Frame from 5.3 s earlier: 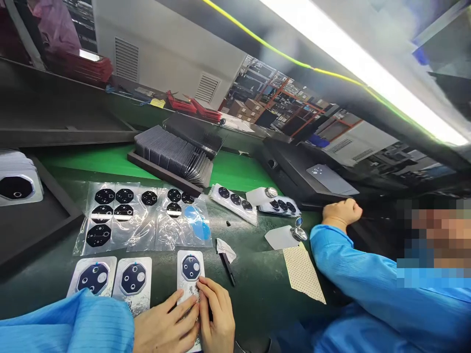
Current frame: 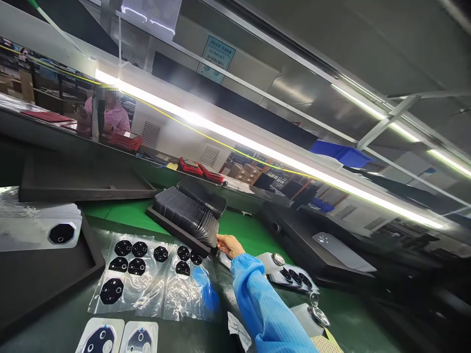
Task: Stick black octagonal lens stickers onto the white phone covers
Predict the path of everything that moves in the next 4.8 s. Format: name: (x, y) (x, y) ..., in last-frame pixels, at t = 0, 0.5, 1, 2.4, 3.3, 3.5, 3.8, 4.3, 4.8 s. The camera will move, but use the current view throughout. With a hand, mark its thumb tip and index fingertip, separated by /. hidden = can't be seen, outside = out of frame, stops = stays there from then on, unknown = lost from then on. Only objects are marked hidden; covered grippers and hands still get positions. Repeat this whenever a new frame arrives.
white phone cover: (211, 233) (229, 231) (192, 334) (193, 352) outside outside outside outside outside
right hand: (214, 231)/(213, 234) (235, 223)/(236, 227) (219, 333)/(219, 343) (211, 340)/(200, 342) outside/(234, 349) outside/(229, 346) outside/(239, 346) outside/(242, 346) outside/(215, 349)

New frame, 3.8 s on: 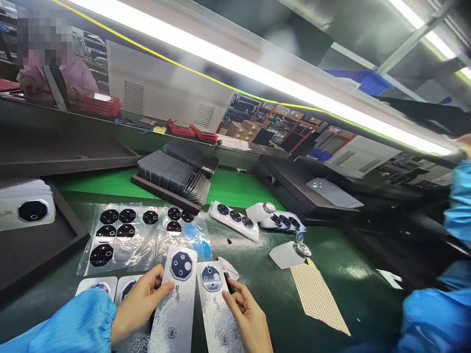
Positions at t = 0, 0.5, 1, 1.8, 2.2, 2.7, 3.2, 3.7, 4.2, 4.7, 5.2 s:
white phone cover: (217, 312) (219, 311) (219, 301) stops
white phone cover: (174, 301) (175, 302) (176, 303) (178, 306) (177, 308) (179, 308) (185, 318) (182, 324) (179, 329) (181, 328) (182, 326)
left hand: (177, 279)/(171, 288) (178, 280)/(172, 289) (180, 283)/(175, 290) (180, 289)/(170, 296) (181, 290)/(174, 295) (183, 294)/(179, 296) (173, 273)/(174, 268) (175, 278)/(172, 274) (172, 286)/(168, 278) (175, 315)/(186, 316) (183, 343)/(184, 335)
right hand: (224, 289)/(226, 281) (226, 288)/(229, 281) (205, 302)/(203, 288) (197, 296)/(196, 284) (197, 297)/(196, 281) (197, 293)/(196, 279) (199, 301)/(197, 286) (198, 306)/(197, 292) (195, 309)/(193, 293) (194, 312)/(194, 298) (191, 295)/(181, 275)

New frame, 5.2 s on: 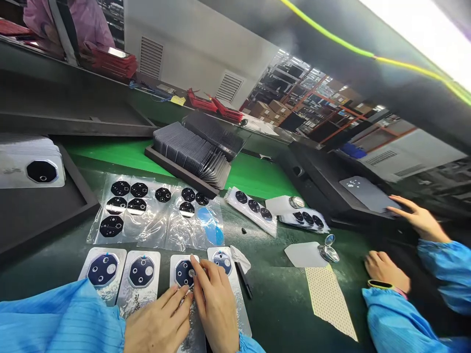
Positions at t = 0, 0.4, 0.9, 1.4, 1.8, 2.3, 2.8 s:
left hand: (188, 322)/(189, 312) (188, 326)/(188, 315) (187, 327)/(188, 315) (188, 327)/(188, 316) (189, 327)/(189, 316) (186, 329)/(190, 314) (186, 332)/(190, 315)
right hand: (199, 277)/(190, 256) (199, 277)/(188, 259) (201, 276)/(191, 263) (196, 276)/(181, 260) (189, 282)/(176, 269) (206, 282)/(193, 268) (188, 285)/(175, 276)

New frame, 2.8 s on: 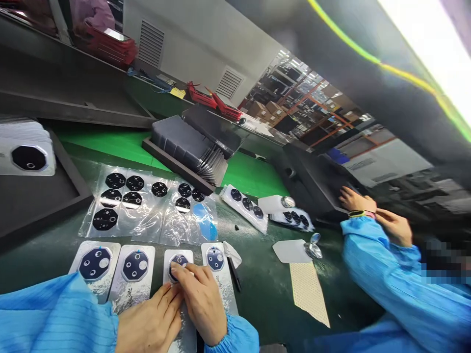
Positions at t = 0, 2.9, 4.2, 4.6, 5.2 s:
small white wiping cloth: (233, 253) hidden hidden (323, 248) (318, 248)
left hand: (178, 323)/(182, 307) (189, 338)/(193, 321) (189, 344)/(192, 323) unknown

